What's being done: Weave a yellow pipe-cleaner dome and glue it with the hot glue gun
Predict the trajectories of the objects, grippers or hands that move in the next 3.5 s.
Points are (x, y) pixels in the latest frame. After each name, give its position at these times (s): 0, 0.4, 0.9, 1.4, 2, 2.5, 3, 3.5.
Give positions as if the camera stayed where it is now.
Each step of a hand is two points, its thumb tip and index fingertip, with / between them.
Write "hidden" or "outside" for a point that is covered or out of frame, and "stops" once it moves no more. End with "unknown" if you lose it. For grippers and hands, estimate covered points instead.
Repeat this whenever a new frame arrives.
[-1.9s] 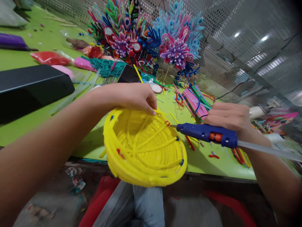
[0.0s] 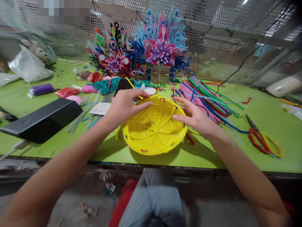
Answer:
yellow pipe-cleaner dome: (155, 126) (155, 128) (154, 129) (154, 130) (153, 132) (153, 133) (155, 131) (156, 129)
left hand: (151, 103)/(150, 100) (149, 101)/(151, 103) (150, 101)/(146, 99) (150, 101)/(148, 93) (153, 103)/(148, 96) (151, 102)/(147, 99) (139, 79)/(136, 86) (143, 89)/(134, 90)
right hand: (170, 116)/(170, 98) (174, 118)/(169, 98) (175, 120)/(169, 100) (176, 121)/(168, 100) (174, 122)/(167, 100) (175, 121)/(167, 99) (173, 118)/(170, 100) (173, 116)/(171, 100)

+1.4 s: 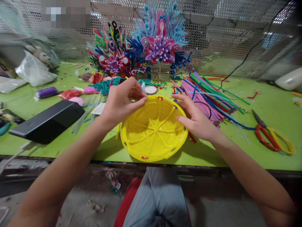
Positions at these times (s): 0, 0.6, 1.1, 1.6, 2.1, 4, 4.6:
yellow pipe-cleaner dome: (154, 129) (153, 131) (152, 131) (155, 130) (156, 128) (127, 93) (135, 109)
left hand: (149, 99)/(147, 91) (152, 101)/(147, 94) (150, 100)/(146, 97) (137, 77)/(135, 84) (141, 87)/(133, 89) (116, 88)/(118, 83) (127, 98)/(129, 95)
right hand: (177, 119)/(168, 97) (175, 120)/(167, 97) (175, 119)/(167, 97) (174, 116)/(170, 97) (174, 114)/(171, 97) unknown

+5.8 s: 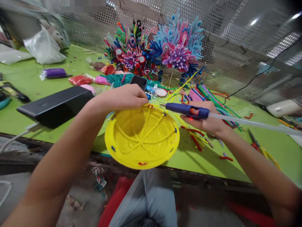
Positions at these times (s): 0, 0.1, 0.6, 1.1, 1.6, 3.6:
blue hot glue gun: (188, 111) (187, 113) (206, 101) (204, 102) (202, 101) (207, 100)
left hand: (145, 103)/(145, 107) (145, 105)/(145, 109) (154, 96)/(154, 96) (166, 94)/(163, 96) (163, 90)/(160, 93) (117, 108)/(121, 115)
right hand: (183, 117)/(189, 117) (183, 118)/(189, 120) (189, 110)/(191, 112) (186, 111)/(188, 114) (185, 109)/(186, 113) (195, 105)/(194, 109)

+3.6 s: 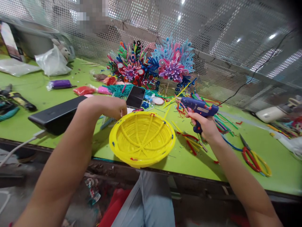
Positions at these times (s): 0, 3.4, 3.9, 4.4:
yellow pipe-cleaner dome: (142, 139) hidden (127, 136) (118, 132)
blue hot glue gun: (198, 108) (191, 161) (191, 131) hidden
long yellow pipe cleaner: (167, 113) (167, 113) (167, 113) (162, 124)
right hand: (188, 112)/(187, 115) (186, 148)/(195, 158) (194, 136)/(190, 126) (163, 135)/(162, 135)

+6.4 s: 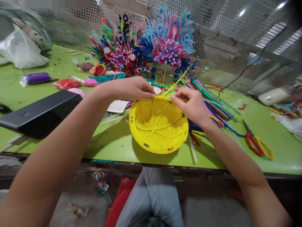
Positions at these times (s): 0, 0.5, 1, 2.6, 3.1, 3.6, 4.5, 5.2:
long yellow pipe cleaner: (187, 103) (187, 104) (189, 103) (195, 106) (196, 106) (210, 109) (208, 109) (212, 109)
right hand: (171, 97)/(173, 101) (169, 97)/(170, 101) (168, 98)/(169, 100) (170, 102)/(172, 105) (170, 103)/(171, 105) (172, 99)/(171, 100) (172, 100)/(169, 102) (175, 100)/(174, 102)

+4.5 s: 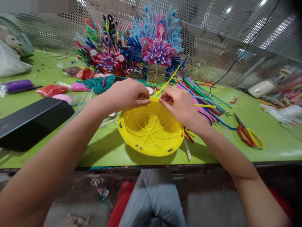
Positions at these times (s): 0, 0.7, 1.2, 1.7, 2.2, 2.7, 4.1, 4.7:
yellow pipe-cleaner dome: (151, 128) (152, 126) (153, 127) (153, 127) (153, 125) (153, 125) (151, 121) (150, 121)
blue hot glue gun: hidden hidden hidden hidden hidden hidden (185, 122) (187, 108)
long yellow pipe cleaner: (197, 105) (200, 105) (199, 104) (197, 103) (199, 103) (200, 103) (182, 101) (162, 102)
left hand: (147, 101)/(142, 103) (145, 103)/(139, 105) (149, 102)/(142, 107) (147, 103)/(143, 106) (140, 68)/(139, 73) (140, 76)/(135, 81) (148, 103)/(153, 103) (144, 101)/(148, 101)
right hand: (162, 100)/(160, 101) (165, 99)/(165, 101) (163, 101)/(162, 102) (163, 102)/(161, 104) (163, 101)/(163, 103) (164, 102)/(163, 103) (190, 126)/(187, 122) (186, 114)/(190, 114)

